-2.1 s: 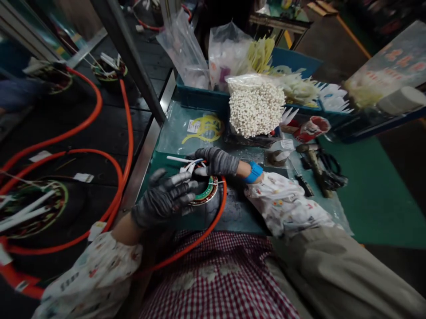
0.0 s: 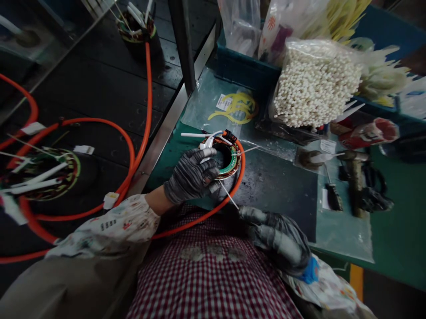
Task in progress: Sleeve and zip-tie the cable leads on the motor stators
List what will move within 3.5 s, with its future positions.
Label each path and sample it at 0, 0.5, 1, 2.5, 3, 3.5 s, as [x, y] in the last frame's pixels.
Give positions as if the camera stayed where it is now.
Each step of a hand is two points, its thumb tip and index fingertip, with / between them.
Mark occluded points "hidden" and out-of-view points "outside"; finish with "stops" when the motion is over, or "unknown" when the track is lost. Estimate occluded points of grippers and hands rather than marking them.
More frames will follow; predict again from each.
white zip tie: [228, 194] [228, 194] [225, 176] stops
left hand: [218, 182]/[218, 174] [218, 182]/[218, 174] [217, 180]/[221, 173] [207, 178]/[206, 163] [223, 146]/[221, 139] [225, 146]/[223, 140]
right hand: [251, 227]/[233, 212] [253, 229]/[234, 214] [220, 167]/[220, 162] [294, 142]/[290, 142] [310, 153]/[312, 155] unknown

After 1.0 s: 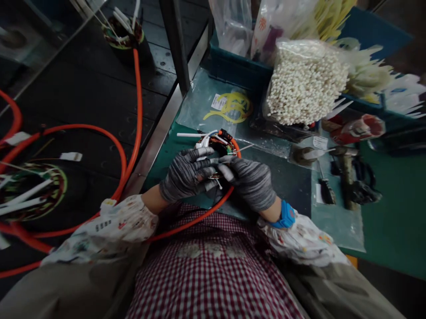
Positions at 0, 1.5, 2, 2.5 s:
left hand: [215, 179]/[218, 172] [204, 177]/[203, 162] [219, 145]/[217, 139] [221, 145]/[219, 139]
right hand: [217, 166]/[217, 161] [288, 140]/[284, 140] [304, 150]/[305, 152] unknown

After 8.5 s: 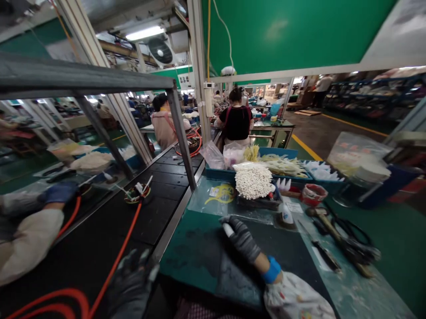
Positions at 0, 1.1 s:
left hand: [147, 269]/[150, 259] [165, 244]/[168, 243]

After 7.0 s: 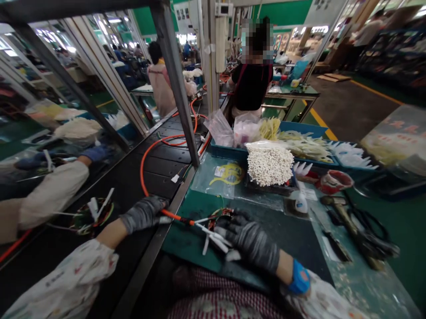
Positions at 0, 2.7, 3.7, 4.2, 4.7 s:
copper-wound stator with orange cable: [223, 225] [241, 214] [248, 206] stops
green curved circuit board: hidden hidden [305, 272] [280, 241] [280, 234]
right hand: [217, 261]/[210, 230] [247, 229]/[242, 225] [288, 268]/[293, 265] [272, 242]/[275, 240] unknown

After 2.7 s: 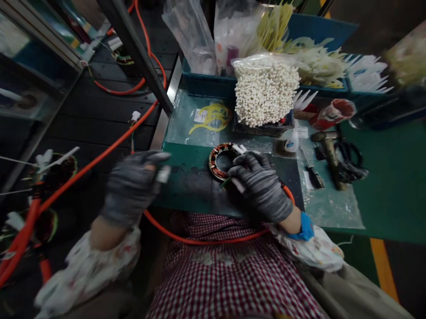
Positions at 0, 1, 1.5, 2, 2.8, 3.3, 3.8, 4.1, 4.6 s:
copper-wound stator with orange cable: [226, 163] [233, 153] [233, 153] [233, 153] [233, 153] [233, 153] [233, 152] [230, 157] [219, 180]
green curved circuit board: hidden [287, 209] [267, 186] [267, 178] [268, 169] [265, 168] [254, 177] [238, 184] [212, 195]
yellow curved insulating strip: hidden hidden hidden hidden [262, 167] [266, 172] [252, 183] [239, 171] [210, 194]
right hand: [232, 176]/[228, 173] [272, 207]/[277, 205] [259, 188]/[261, 185] unknown

